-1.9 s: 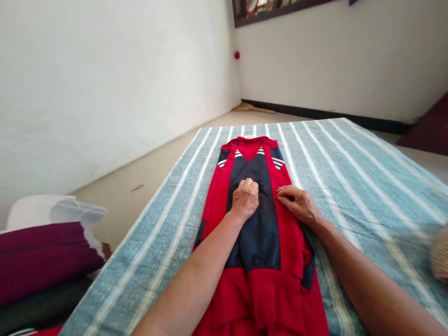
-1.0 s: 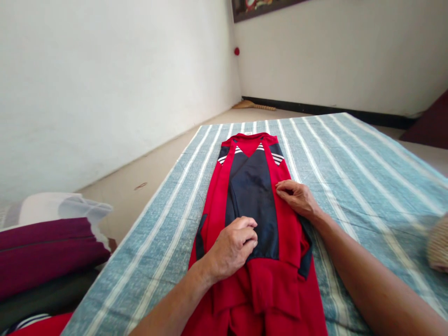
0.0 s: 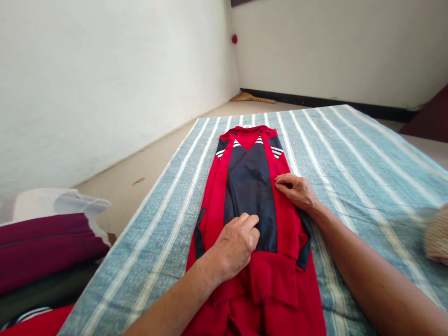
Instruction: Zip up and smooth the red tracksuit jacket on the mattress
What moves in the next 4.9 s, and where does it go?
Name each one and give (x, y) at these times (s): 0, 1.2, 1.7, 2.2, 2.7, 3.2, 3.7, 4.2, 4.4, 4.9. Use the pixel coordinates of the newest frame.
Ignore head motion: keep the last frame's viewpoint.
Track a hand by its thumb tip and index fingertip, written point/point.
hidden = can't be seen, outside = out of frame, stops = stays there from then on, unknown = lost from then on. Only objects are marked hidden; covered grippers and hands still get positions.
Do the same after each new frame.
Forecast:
red and navy tracksuit jacket: (250, 213) (251, 214) (250, 213) (247, 210) (247, 198) (246, 191) (242, 182) (240, 176) (240, 177) (238, 170)
left hand: (247, 236)/(254, 243) (250, 235)/(253, 243) (202, 203)/(204, 199) (212, 196)/(212, 189) (261, 170)/(251, 159) (269, 167)/(266, 156) (271, 154)/(265, 149) (269, 155)/(263, 149) stops
right hand: (278, 185)/(274, 188) (277, 186)/(274, 188) (276, 188)/(273, 189) (274, 187)/(270, 189) (273, 184)/(270, 189) (287, 167)/(281, 170) (283, 169)/(277, 173) (277, 165)/(273, 170) (268, 139)/(265, 140) (264, 127)/(266, 125)

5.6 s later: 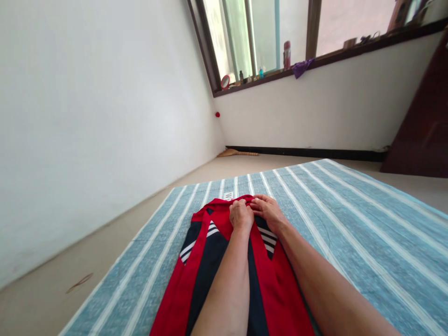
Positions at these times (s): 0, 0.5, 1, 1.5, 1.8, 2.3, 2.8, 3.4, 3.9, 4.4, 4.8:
left hand: (246, 206)/(246, 203) (247, 206)/(249, 204) (245, 206)/(251, 203) (248, 206)/(253, 204) (248, 206)/(253, 204) (249, 208)/(255, 204) (254, 207)/(255, 206) (255, 209)/(258, 207) (265, 214)/(267, 210) (265, 216)/(267, 205) (265, 216)/(265, 205)
right hand: (252, 200)/(252, 198) (253, 198)/(252, 198) (257, 196)/(256, 196) (270, 191)/(268, 191) (259, 199)/(255, 199) (268, 197)/(263, 195) (264, 199)/(261, 199) stops

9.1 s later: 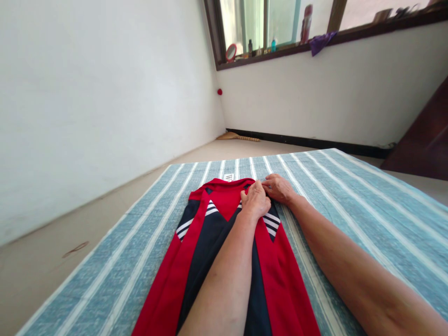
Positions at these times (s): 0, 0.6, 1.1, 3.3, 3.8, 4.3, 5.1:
right hand: (262, 186)/(262, 191) (263, 187)/(263, 190) (263, 187)/(264, 192) (257, 191)/(257, 192) (258, 193)/(256, 193) stops

